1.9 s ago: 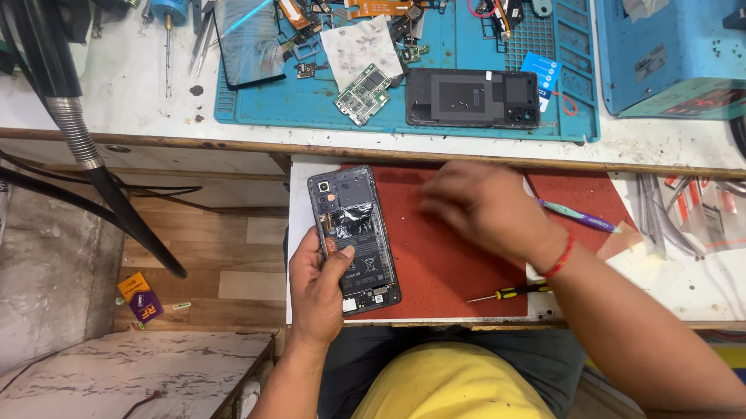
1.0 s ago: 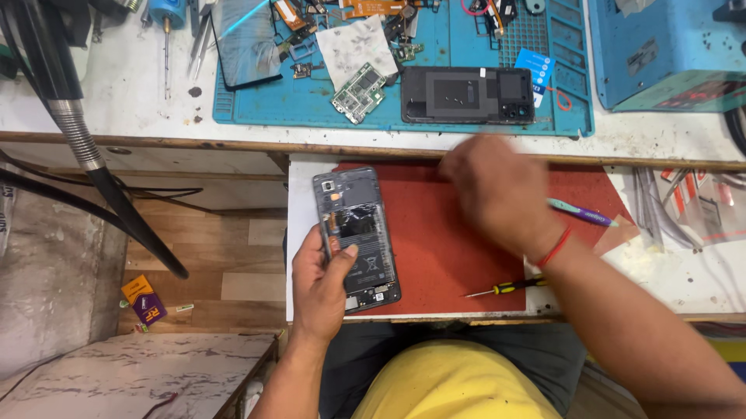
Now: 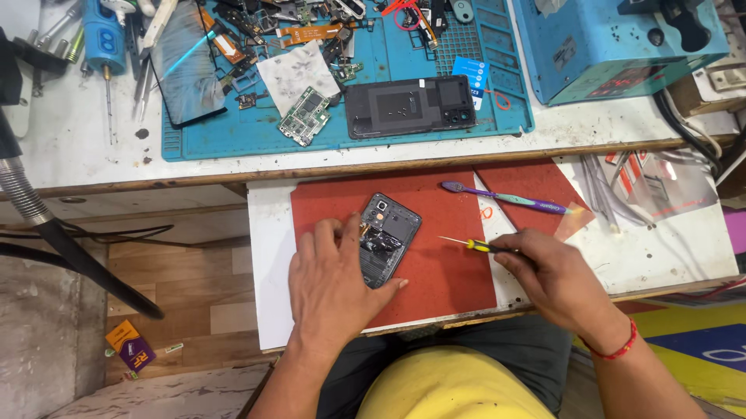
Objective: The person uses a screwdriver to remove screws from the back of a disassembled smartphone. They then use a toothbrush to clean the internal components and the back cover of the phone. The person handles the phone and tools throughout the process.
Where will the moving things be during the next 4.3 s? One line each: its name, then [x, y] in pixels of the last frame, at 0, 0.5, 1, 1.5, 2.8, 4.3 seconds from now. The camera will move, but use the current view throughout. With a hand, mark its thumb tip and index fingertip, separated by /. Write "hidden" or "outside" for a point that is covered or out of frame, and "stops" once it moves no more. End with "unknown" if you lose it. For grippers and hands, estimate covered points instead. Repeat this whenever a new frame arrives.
yellow and black screwdriver: [490, 248] [467, 219] [447, 215] [426, 212] [426, 212] [464, 212]
left hand: [400, 286]/[354, 210] [396, 285]/[355, 229] [394, 286]/[356, 233] [394, 288]/[357, 233] [394, 285]/[359, 231] [389, 289]/[340, 245]
right hand: [501, 262]/[496, 247] [479, 229]/[471, 218] [453, 235]/[432, 224] [433, 227]/[438, 218] [440, 215]/[434, 211] [462, 222]/[460, 208]

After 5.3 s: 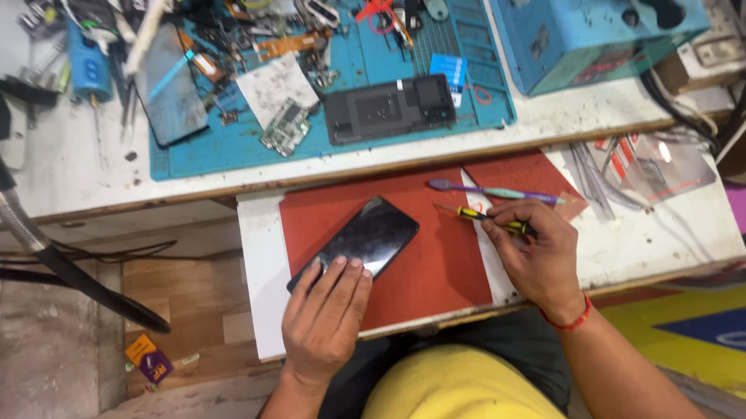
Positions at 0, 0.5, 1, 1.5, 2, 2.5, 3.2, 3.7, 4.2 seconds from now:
opened black smartphone: [356, 250] [332, 254] [360, 270] [378, 276] [378, 275] [379, 276] [378, 268] [361, 258] [366, 254]
yellow and black screwdriver: [487, 218] [480, 232] [446, 235] [446, 235] [446, 235] [446, 235] [446, 235] [446, 235] [459, 248]
left hand: [359, 283]/[365, 269] [323, 280]/[308, 262] [350, 289]/[341, 268] [373, 297]/[364, 276] [374, 298]/[366, 276] [375, 299]/[365, 276] [370, 291]/[363, 271] [353, 268]/[341, 235] [376, 292]/[339, 236]
right hand: [489, 219]/[502, 216] [478, 236]/[485, 229] [422, 229]/[434, 207] [409, 225]/[428, 210] [411, 228]/[430, 215] [414, 223]/[430, 208] [417, 204]/[435, 198] [401, 102]/[413, 77] [465, 266]/[477, 250]

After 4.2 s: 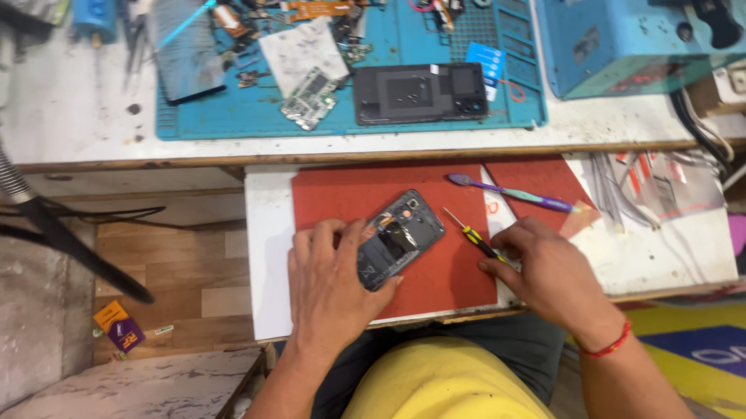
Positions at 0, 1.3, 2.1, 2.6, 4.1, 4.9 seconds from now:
yellow and black screwdriver: [484, 246] [477, 226] [469, 217] [533, 210] [528, 247] [537, 244]
left hand: [395, 283]/[361, 221] [421, 258]/[418, 241] [421, 260]/[418, 244] [435, 236]/[437, 234] [410, 101]/[403, 95] [431, 261]/[412, 183]
right hand: [485, 265]/[498, 249] [490, 239]/[477, 227] [463, 220]/[467, 206] [526, 218]/[547, 207] [523, 257]/[545, 256] [542, 255]/[574, 244]

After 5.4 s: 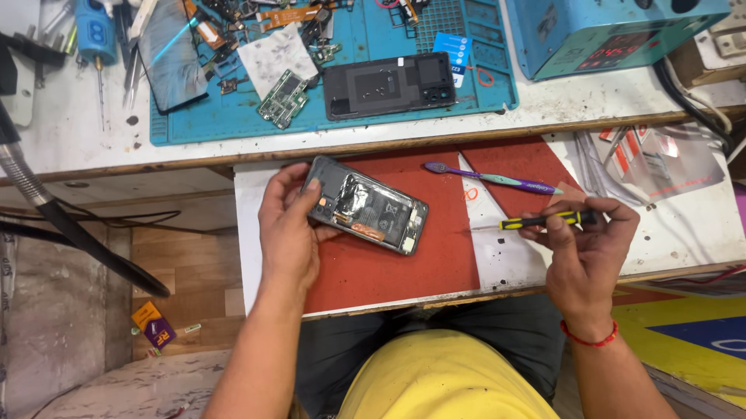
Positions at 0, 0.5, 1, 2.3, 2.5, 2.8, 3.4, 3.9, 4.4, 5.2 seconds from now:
opened black smartphone: [365, 206] [362, 228] [358, 226] stops
yellow and black screwdriver: [536, 221] [470, 189] [461, 193] [439, 185] [428, 192] [427, 191] [425, 189] [438, 178] [434, 190] [523, 227]
left hand: [314, 182]/[308, 166] [334, 222]/[300, 205] [416, 263]/[401, 238] [410, 261]/[396, 236] [411, 261]/[397, 236] [410, 259]/[394, 233] [409, 258]/[396, 233] [413, 261]/[398, 234] [419, 261]/[402, 230] [411, 214]/[410, 208]
right hand: [554, 221]/[587, 203] [468, 192]/[507, 174] [458, 196]/[495, 183] [434, 190]/[441, 159] [436, 202]/[429, 188] [432, 192]/[423, 176] [424, 198]/[426, 174] [430, 200]/[427, 181] [438, 196]/[429, 184] [528, 238]/[538, 233]

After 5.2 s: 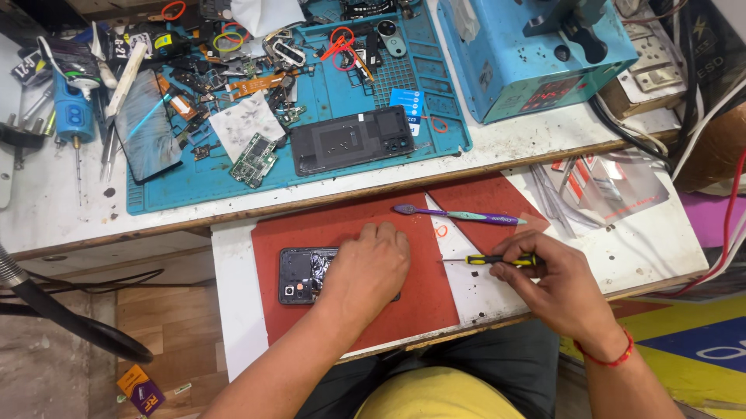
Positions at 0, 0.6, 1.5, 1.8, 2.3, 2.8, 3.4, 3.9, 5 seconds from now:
yellow and black screwdriver: [492, 260] [499, 260] [436, 250] [431, 251] [423, 258] [409, 246] [392, 243] [392, 234] [382, 240]
left hand: [387, 258]/[385, 252] [351, 176]/[342, 172] [399, 302]/[382, 284] [398, 302]/[382, 284] [395, 301]/[380, 282] [393, 295]/[377, 279] [396, 317]/[384, 313] [403, 315]/[388, 325] [402, 316]/[388, 325]
right hand: [498, 269]/[505, 264] [503, 272]/[512, 265] [432, 252]/[468, 237] [427, 256]/[459, 246] [416, 263]/[446, 255] [400, 259]/[420, 238] [395, 243]/[397, 227] [393, 242]/[397, 222] [384, 248]/[382, 236]

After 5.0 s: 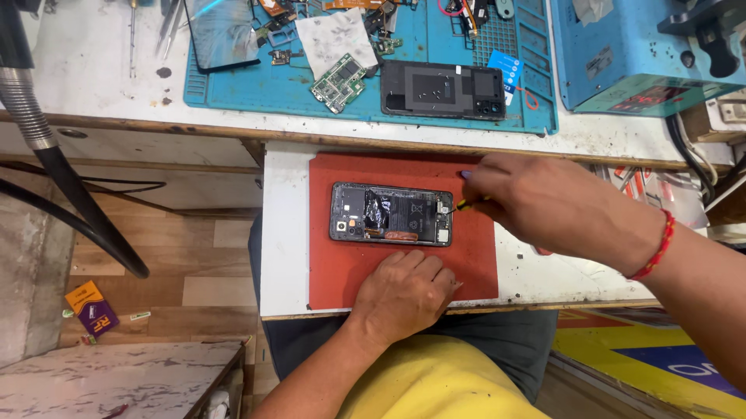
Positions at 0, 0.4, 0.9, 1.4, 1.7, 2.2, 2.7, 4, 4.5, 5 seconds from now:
opened black smartphone: [392, 214] [392, 214] [405, 215] [426, 210] [460, 205] [460, 205] [415, 209] [402, 208] stops
yellow and black screwdriver: [472, 201] [486, 202] [515, 229] [530, 238] [529, 235] [535, 237] [506, 225] [489, 218] [472, 211] hidden
left hand: [453, 284]/[436, 290] [458, 285]/[442, 291] [430, 219]/[434, 216] [442, 212]/[442, 205] [435, 115]/[426, 114] [448, 170]/[446, 161] [449, 251]/[447, 233] [446, 246]/[443, 232] stops
right hand: [475, 210]/[470, 197] [488, 214]/[482, 203] [526, 240]/[532, 233] [538, 251]/[547, 246] [534, 250]/[545, 245] [538, 243]/[549, 238] [504, 231]/[516, 222] [490, 225]/[497, 218] [493, 223]/[490, 210] [483, 221]/[476, 204]

